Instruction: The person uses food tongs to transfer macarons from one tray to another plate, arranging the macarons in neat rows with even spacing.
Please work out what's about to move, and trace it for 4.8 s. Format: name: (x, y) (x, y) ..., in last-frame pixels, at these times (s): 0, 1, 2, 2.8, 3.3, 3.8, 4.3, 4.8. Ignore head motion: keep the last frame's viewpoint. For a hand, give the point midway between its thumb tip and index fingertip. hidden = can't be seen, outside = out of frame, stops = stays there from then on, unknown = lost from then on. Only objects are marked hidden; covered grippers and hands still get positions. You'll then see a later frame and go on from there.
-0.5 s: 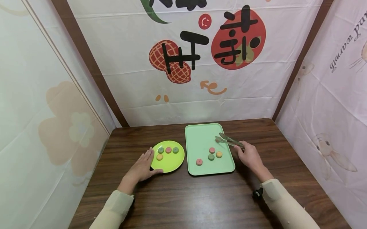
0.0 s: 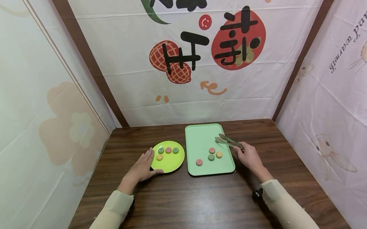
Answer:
metal food tongs: (230, 142) (230, 143) (229, 142) (226, 142) (219, 144) (213, 146) (206, 148) (201, 148)
pink macaron: (219, 139) (219, 139) (217, 139) (214, 138) (207, 140) (201, 142) (194, 144) (188, 145)
right hand: (228, 146) (229, 147) (227, 147) (224, 147) (219, 148) (212, 151) (206, 154) (200, 154)

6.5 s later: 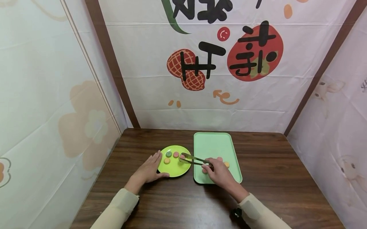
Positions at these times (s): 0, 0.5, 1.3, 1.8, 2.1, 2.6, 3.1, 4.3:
metal food tongs: (195, 160) (191, 161) (189, 161) (188, 161) (188, 161) (188, 161) (188, 161) (202, 157)
pink macaron: (182, 157) (179, 159) (176, 160) stops
right hand: (195, 165) (191, 164) (188, 165) (187, 165) (187, 165) (186, 164) (187, 163) (202, 162)

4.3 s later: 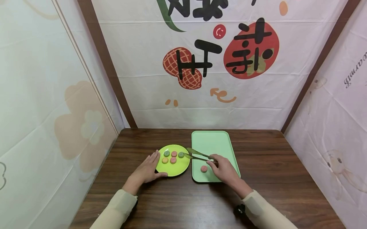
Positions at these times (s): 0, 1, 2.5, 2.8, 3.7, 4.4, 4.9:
metal food tongs: (200, 156) (211, 157) (217, 167) stops
right hand: (200, 161) (211, 162) (218, 171) stops

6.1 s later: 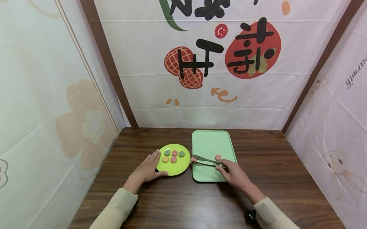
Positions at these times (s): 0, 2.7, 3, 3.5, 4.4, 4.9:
metal food tongs: (207, 162) (195, 160) stops
pink macaron: (194, 160) (182, 160) stops
right hand: (208, 166) (195, 164) stops

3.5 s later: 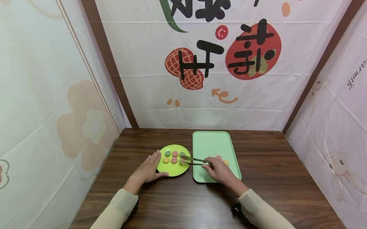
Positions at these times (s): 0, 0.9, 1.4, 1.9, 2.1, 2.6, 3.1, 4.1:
metal food tongs: (196, 161) (196, 161) (196, 161) (199, 160) (201, 159) (205, 159) (212, 159) (224, 158)
right hand: (195, 165) (195, 164) (196, 164) (200, 163) (202, 163) (206, 163) (211, 164) (224, 163)

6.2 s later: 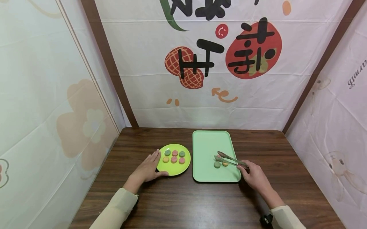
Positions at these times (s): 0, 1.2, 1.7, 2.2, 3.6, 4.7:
metal food tongs: (230, 160) (228, 159) (224, 158) (219, 157) (205, 159) (193, 162)
pink macaron: (219, 156) (216, 156) (213, 155) (208, 154) (194, 156) (179, 160)
right hand: (230, 165) (227, 164) (224, 163) (219, 163) (206, 163) (193, 164)

